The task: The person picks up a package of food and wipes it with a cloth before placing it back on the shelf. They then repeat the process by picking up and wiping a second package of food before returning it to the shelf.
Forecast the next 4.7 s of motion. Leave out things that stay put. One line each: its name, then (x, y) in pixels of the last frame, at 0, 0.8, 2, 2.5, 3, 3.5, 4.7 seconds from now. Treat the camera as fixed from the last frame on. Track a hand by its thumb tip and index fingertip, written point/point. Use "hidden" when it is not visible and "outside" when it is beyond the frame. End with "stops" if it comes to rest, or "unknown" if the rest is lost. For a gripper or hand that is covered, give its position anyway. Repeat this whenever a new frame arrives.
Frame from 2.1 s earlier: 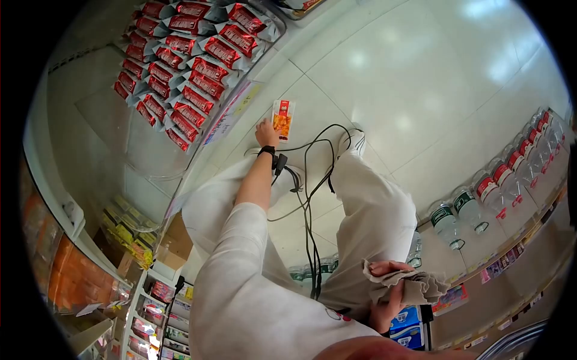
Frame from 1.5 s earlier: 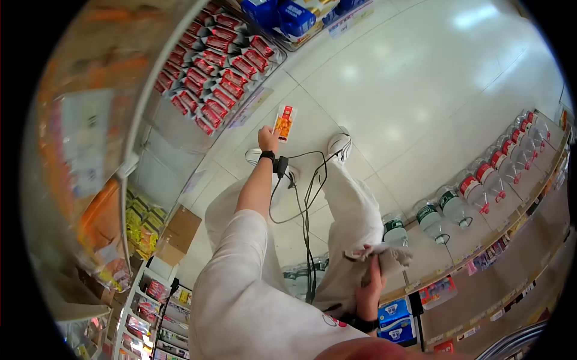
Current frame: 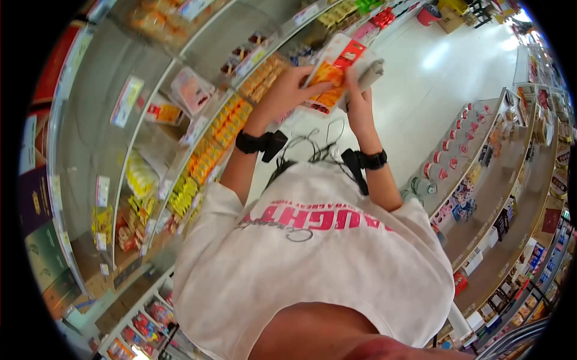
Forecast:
gray cleaning cloth: (370, 74) (379, 86) (326, 60) (320, 61) (313, 58) (255, 69) (196, 119)
orange snack package with red label: (334, 74) (344, 88) (288, 82) (283, 83) (279, 83) (242, 100) (213, 171)
left hand: (326, 86)/(323, 79) (269, 174)/(279, 179) (248, 207)/(256, 195) (252, 196)/(266, 196) (259, 208)/(262, 194) (214, 209)/(223, 202) (193, 157)/(209, 146)
right hand: (351, 72)/(343, 67) (347, 82)/(359, 76) (286, 73)/(300, 55) (281, 70)/(291, 55) (277, 68)/(289, 54) (232, 86)/(238, 80) (194, 110)/(192, 112)

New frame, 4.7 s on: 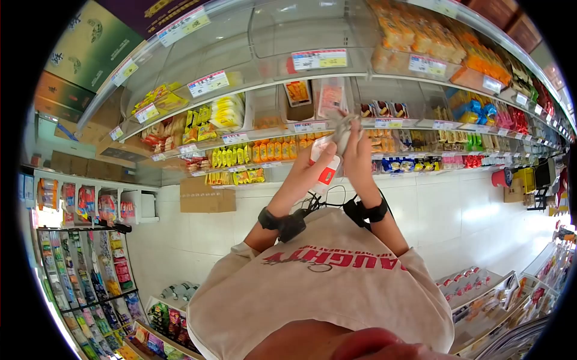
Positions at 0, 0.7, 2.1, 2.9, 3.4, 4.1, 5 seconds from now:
gray cleaning cloth: (343, 129) (429, 173) (311, 157) (347, 180) (400, 195) (367, 155) (329, 128)
orange snack package with red label: (325, 164) (393, 157) (271, 160) (329, 157) (370, 168) (354, 179) (323, 118)
left hand: (332, 146)/(336, 149) (377, 170)/(368, 157) (253, 173)/(260, 163) (322, 178)/(319, 169) (375, 173)/(374, 174) (357, 178)/(351, 176) (309, 127)/(319, 124)
right hand: (351, 124)/(341, 122) (424, 170)/(423, 165) (317, 139)/(306, 142) (356, 162)/(352, 154) (394, 192)/(390, 191) (366, 158)/(362, 145) (319, 134)/(321, 133)

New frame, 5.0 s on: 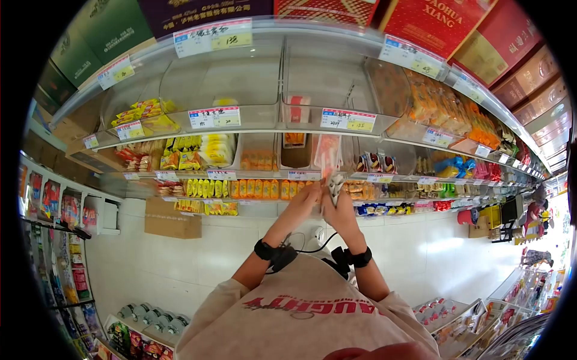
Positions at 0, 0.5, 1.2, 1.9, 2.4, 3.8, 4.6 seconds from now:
gray cleaning cloth: (334, 186) (347, 162) (323, 164) (309, 136) (339, 144) (279, 195) (375, 230)
orange snack package with red label: (326, 173) (333, 147) stops
orange snack package with red label: (295, 131) (295, 131) (295, 135) (296, 138) (299, 149) (282, 223) (333, 220)
left hand: (316, 185)/(320, 179) (337, 154)/(338, 142) (315, 139)/(314, 134) (300, 138)/(300, 129) (302, 153)/(297, 149) (266, 199)/(286, 187) (355, 225)/(348, 211)
right hand: (324, 193)/(324, 191) (349, 172)/(357, 147) (331, 172)/(330, 157) (307, 133)/(306, 123) (330, 140)/(331, 133) (269, 206)/(275, 192) (364, 237)/(357, 235)

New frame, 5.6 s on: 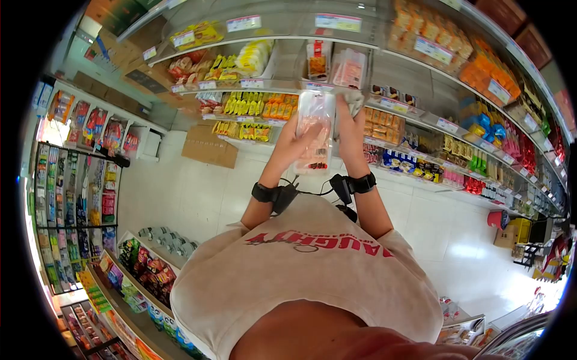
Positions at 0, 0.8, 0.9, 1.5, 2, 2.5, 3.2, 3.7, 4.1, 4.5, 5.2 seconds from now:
gray cleaning cloth: (352, 102) (276, 114) (281, 111) (289, 111) (362, 117) (378, 115) (306, 107) (338, 82) (351, 70) (345, 66) (334, 77)
orange snack package with red label: (315, 130) (265, 124) (270, 133) (302, 147) (334, 120) (342, 101) (284, 84) (314, 96) (336, 80) (349, 67) (349, 70)
left hand: (319, 125)/(317, 111) (261, 138)/(252, 105) (255, 129)/(244, 104) (284, 106)/(299, 104) (315, 96)/(331, 91) (326, 92)/(333, 94) (278, 79)/(287, 86) (302, 100)/(308, 98) (333, 84)/(335, 81) (338, 70)/(339, 69) (316, 48)/(312, 43)
right hand: (342, 96)/(340, 97) (262, 110)/(266, 109) (267, 111)/(270, 109) (285, 107)/(289, 95) (355, 116)/(355, 107) (366, 121)/(368, 114) (287, 95)/(291, 98) (326, 80)/(329, 81) (342, 75)/(358, 63) (342, 75)/(360, 57) (336, 86)/(339, 76)

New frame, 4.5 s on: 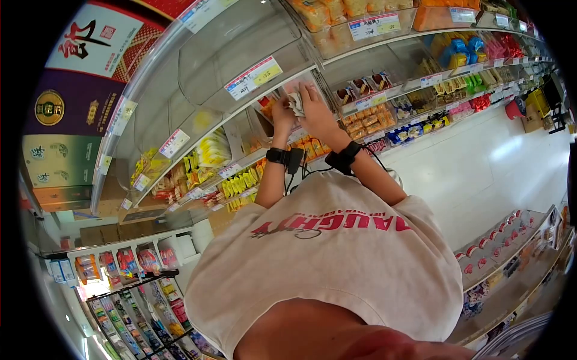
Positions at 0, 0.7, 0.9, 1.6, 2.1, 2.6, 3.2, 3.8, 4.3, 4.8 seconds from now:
gray cleaning cloth: (297, 103) (295, 118) (293, 108) (309, 89) (246, 147) (228, 199) (280, 146) (340, 137) (338, 132) (319, 175)
orange snack package with red label: (267, 106) (267, 106) (273, 108) (274, 116) (242, 160) (230, 177) (252, 176) (304, 129) (344, 155) (309, 151)
left hand: (293, 104)/(294, 102) (257, 103)/(250, 99) (262, 105)/(254, 99) (269, 115)/(268, 115) (225, 153)/(224, 153) (206, 195)/(224, 176) (247, 180)/(252, 173) (268, 150)/(278, 138) (312, 149)/(333, 133) (286, 177)/(307, 156)
right hand: (301, 113)/(304, 83) (304, 125)/(298, 112) (292, 115)/(292, 99) (300, 88)/(300, 87) (245, 160)/(239, 148) (231, 198)/(219, 185) (271, 140)/(278, 145) (331, 138)/(331, 136) (335, 138)/(330, 116) (331, 189)/(315, 166)

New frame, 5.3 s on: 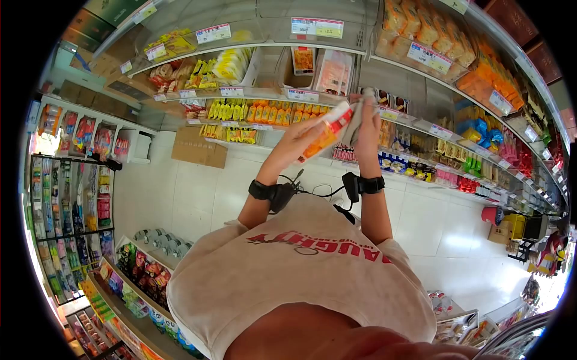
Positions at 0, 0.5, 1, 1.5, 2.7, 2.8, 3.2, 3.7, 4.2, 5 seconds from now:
gray cleaning cloth: (360, 112) (332, 103) (260, 98) (286, 106) (320, 86) (321, 84) (326, 70) (310, 60) (312, 60) (295, 67)
orange snack package with red label: (325, 131) (306, 101) (242, 98) (263, 89) (335, 71) stops
orange snack package with red label: (304, 58) (304, 58) (304, 58) (304, 58) (304, 58) (304, 58) (304, 58) (301, 66) (295, 74) (277, 95)
left hand: (321, 124)/(326, 122) (283, 106)/(280, 93) (242, 99)/(254, 96) (256, 95)/(264, 96) (319, 65)/(322, 64) (312, 62)/(316, 58) (296, 48)/(296, 42) (300, 47)/(293, 38) (295, 67)/(290, 52) (273, 74)/(274, 71)
right hand: (368, 101)/(351, 99) (318, 96)/(316, 99) (252, 101)/(259, 89) (274, 100)/(279, 102) (321, 93)/(324, 79) (321, 90)/(326, 77) (321, 71)/(330, 63) (306, 45)/(307, 42) (309, 59)/(309, 54) (290, 68)/(294, 63)

